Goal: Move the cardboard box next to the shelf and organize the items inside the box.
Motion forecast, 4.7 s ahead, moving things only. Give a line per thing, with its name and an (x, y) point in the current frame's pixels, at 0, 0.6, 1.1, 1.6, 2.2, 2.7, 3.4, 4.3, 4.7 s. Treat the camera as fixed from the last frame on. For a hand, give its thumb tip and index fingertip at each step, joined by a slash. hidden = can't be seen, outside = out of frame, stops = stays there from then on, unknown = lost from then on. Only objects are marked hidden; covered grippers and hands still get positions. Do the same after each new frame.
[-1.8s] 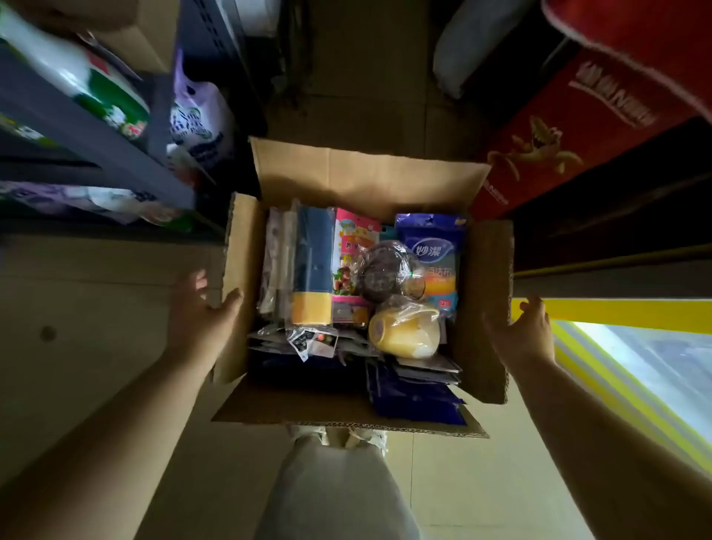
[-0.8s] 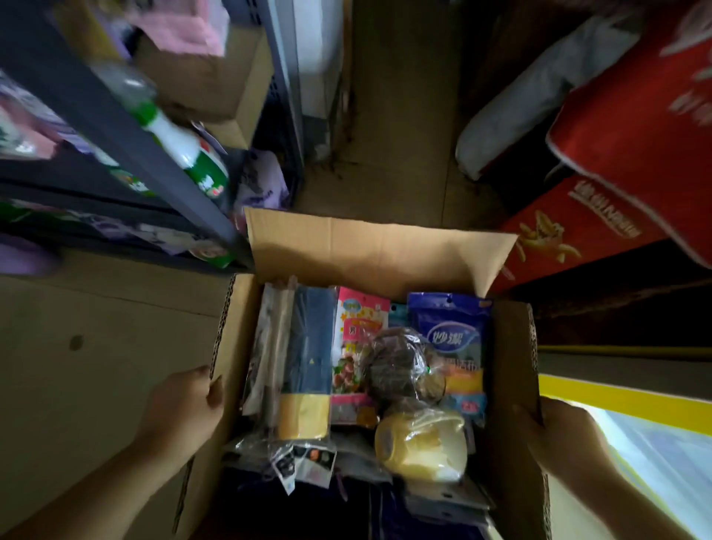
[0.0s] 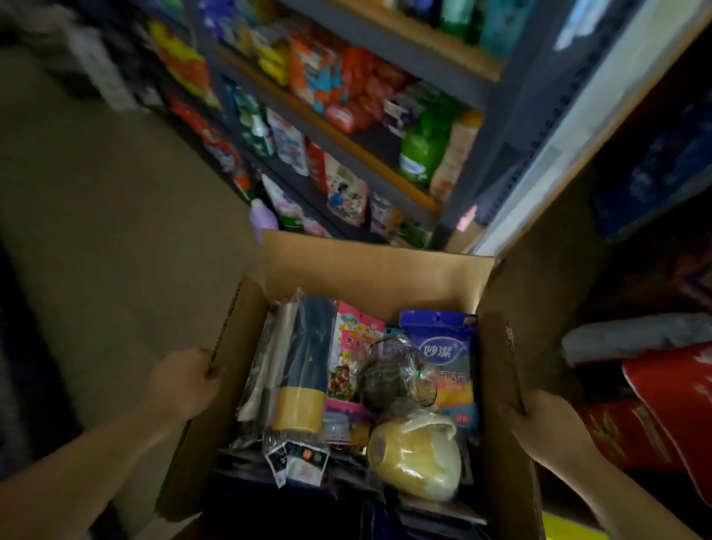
open cardboard box: (358, 403) (191, 299) (107, 187) (19, 100) outside outside outside outside outside
yellow and cream mug: (415, 457) (248, 313) (154, 187) (62, 83) outside outside outside outside outside
dark translucent cup: (395, 376) (208, 254) (105, 146) (4, 49) outside outside outside outside outside
blue cylindrical case with yellow cap: (304, 367) (105, 286) (16, 181) outside outside outside outside outside outside
white cylindrical case with dark cap: (277, 359) (79, 291) outside outside outside outside outside outside outside
pink fragrance tablet packet: (354, 356) (162, 264) (66, 161) outside outside outside outside outside outside
left hand: (219, 362)/(208, 381) (4, 311)/outside outside outside outside outside outside outside outside
right hand: (495, 400)/(512, 430) (335, 234)/(351, 243) (227, 134)/(243, 139) (119, 50)/(135, 54) outside outside outside outside outside

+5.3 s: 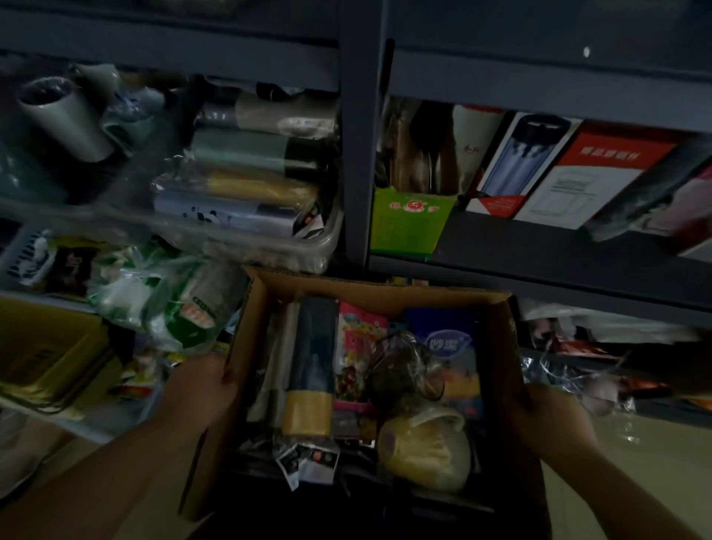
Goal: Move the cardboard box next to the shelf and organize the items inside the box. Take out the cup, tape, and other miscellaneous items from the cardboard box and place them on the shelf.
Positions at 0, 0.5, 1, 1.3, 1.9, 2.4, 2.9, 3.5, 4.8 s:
open cardboard box: (369, 406) (367, 408) (367, 405) (375, 381) stops
yellow and cream mug: (424, 448) (424, 451) (424, 465) (421, 453) (423, 448) (380, 459) (310, 436) (240, 374) outside
dark translucent cup: (404, 372) (404, 377) (403, 414) (403, 414) (403, 414) (403, 414) (395, 384) (388, 364) (6, 125)
left hand: (233, 372)/(225, 383) (244, 369)/(232, 393) (237, 412)/(233, 376) (306, 431)/(303, 403) (346, 433)/(347, 405) (379, 500)/(360, 384) (319, 454)/(282, 402) (242, 388)/(203, 354) outside
right hand: (509, 396)/(517, 422) (503, 400)/(514, 432) (480, 431)/(488, 384) (452, 448)/(463, 412) (443, 422)/(444, 403) (402, 411)/(398, 399) (408, 394)/(419, 377) (395, 367)/(408, 370) outside/(44, 74)

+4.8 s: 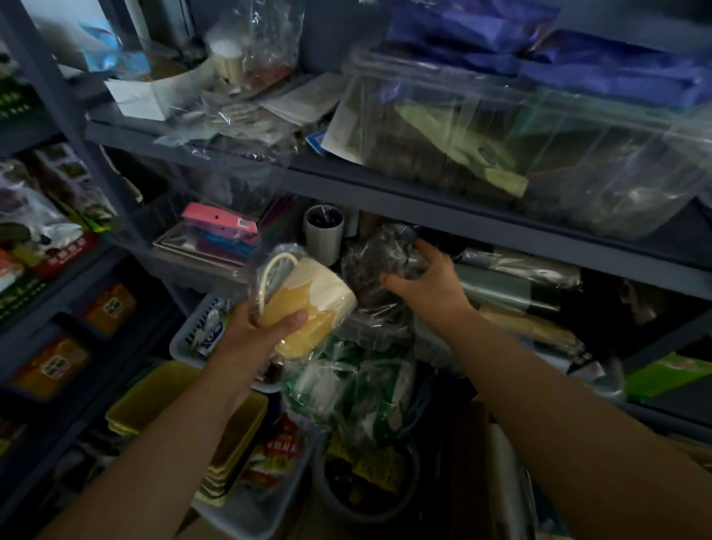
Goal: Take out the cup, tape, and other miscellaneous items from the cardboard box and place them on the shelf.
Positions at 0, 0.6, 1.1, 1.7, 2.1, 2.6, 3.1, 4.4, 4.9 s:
yellow and cream mug: (305, 305) (278, 309) (273, 309) (378, 276) (376, 288) (375, 307) stops
dark translucent cup: (380, 267) (356, 271) (352, 271) (347, 264) stops
blue cylindrical case with yellow cap: (557, 505) (557, 505) (557, 505) (557, 505) (557, 505) (557, 505) (557, 505) (530, 497) (486, 486)
left hand: (304, 314)/(284, 292) (274, 315)/(261, 297) (267, 311)/(254, 296) (314, 293)/(303, 278) (287, 309)/(287, 306) (300, 330)/(300, 329) (459, 431)/(466, 436) (528, 517)/(510, 523) (478, 505)/(476, 517)
right hand: (379, 272)/(416, 236) (331, 282)/(362, 250) (348, 269)/(368, 242) (370, 280)/(406, 243) (372, 312)/(371, 251) (375, 302)/(386, 271) (609, 495)/(618, 477) outside/(552, 521) (492, 527)/(526, 510)

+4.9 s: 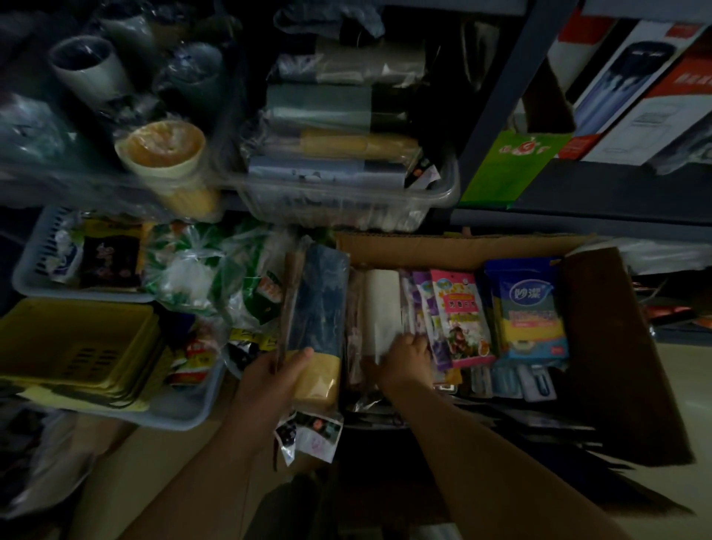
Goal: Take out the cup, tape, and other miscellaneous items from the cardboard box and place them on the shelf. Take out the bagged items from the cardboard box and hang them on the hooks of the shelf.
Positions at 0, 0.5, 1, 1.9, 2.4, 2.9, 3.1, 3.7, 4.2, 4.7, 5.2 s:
blue cylindrical case with yellow cap: (317, 326) (292, 313) (197, 275) (187, 212) (269, 149) (309, 138) (309, 138) (323, 141) stops
white cylindrical case with dark cap: (384, 323) (410, 309) (417, 222) (325, 102) (330, 91) stops
purple fragrance tablet packet: (432, 320) (432, 320) (432, 320) (432, 320) (432, 320) (432, 320) (432, 320) (432, 320) (432, 320) (445, 302) (409, 320)
purple fragrance tablet packet: (416, 315) (416, 315) (416, 315) (416, 315) (416, 315) (416, 315) (416, 315) (416, 315) (416, 315) (426, 301) (386, 316)
left hand: (310, 345)/(313, 357) (277, 326)/(275, 340) (160, 290)/(171, 304) (169, 220)/(183, 243) (305, 201)/(316, 202) (233, 269)/(244, 272) (233, 294)/(246, 296) (387, 346)/(388, 346) (428, 336)/(415, 325) (468, 326)/(446, 317) (429, 353)/(418, 318)
right hand: (365, 359)/(403, 336) (412, 350)/(436, 329) (458, 290)/(461, 211) (365, 116)/(374, 74) (303, 227)/(330, 141) (370, 172)/(359, 101) (370, 172)/(366, 99) (464, 332)/(469, 308) (479, 356)/(479, 330) (477, 357)/(472, 334) (475, 322)/(473, 310)

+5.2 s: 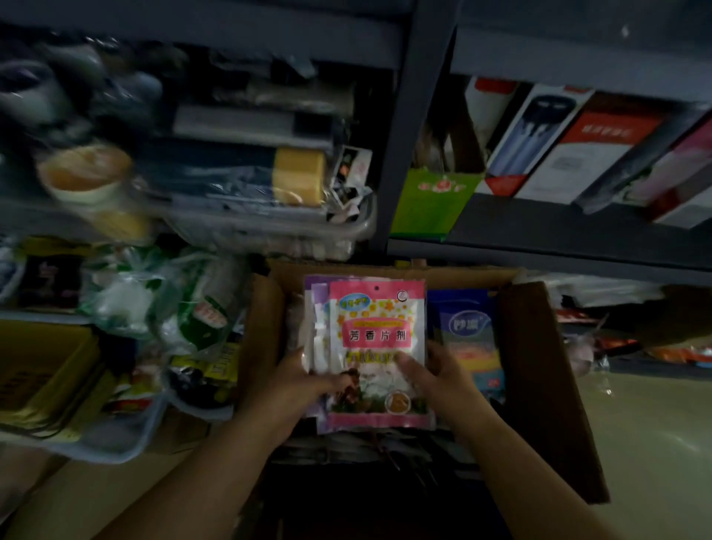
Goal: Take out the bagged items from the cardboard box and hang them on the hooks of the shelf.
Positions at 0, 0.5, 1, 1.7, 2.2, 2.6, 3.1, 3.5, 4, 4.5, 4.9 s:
pink fragrance tablet packet: (378, 353) (239, 323) outside hidden hidden hidden hidden hidden hidden hidden hidden
purple fragrance tablet packet: (325, 351) (164, 333) outside hidden hidden hidden hidden hidden hidden hidden hidden
purple fragrance tablet packet: (310, 345) (129, 331) outside hidden hidden hidden hidden hidden hidden hidden hidden
left hand: (351, 385)/(345, 348) (166, 349)/(179, 336) outside unknown
right hand: (396, 354)/(400, 341) (259, 327)/(254, 312) outside unknown

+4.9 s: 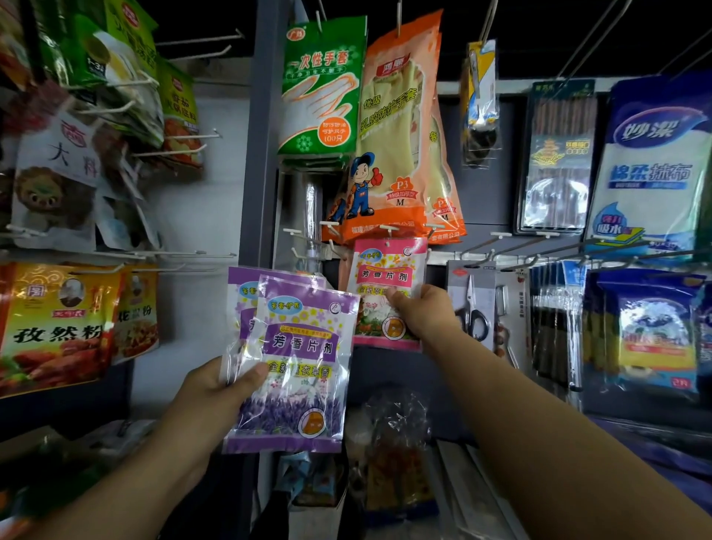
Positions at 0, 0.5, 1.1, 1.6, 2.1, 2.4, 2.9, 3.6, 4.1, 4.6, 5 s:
pink fragrance tablet packet: (386, 293) (383, 298) (385, 339) stops
purple fragrance tablet packet: (294, 366) (305, 387) (308, 398) (365, 363) (375, 297) (376, 292) (377, 289) (380, 288) (383, 294) stops
purple fragrance tablet packet: (241, 334) (257, 355) (255, 361) (298, 354) (282, 322) stops
left hand: (266, 363)/(273, 353) (281, 379)/(286, 375) (282, 396)/(287, 387) (301, 362)/(308, 369) (266, 328)/(272, 343) stops
right hand: (384, 288)/(393, 298) (383, 300)/(390, 308) (404, 327)/(420, 324) (382, 360)/(381, 366) (396, 289)/(394, 298) (397, 285)/(395, 294) (398, 281)/(397, 290) (404, 285)/(407, 236) (411, 286)/(394, 252) (389, 275)/(403, 245) (401, 278)/(387, 250)

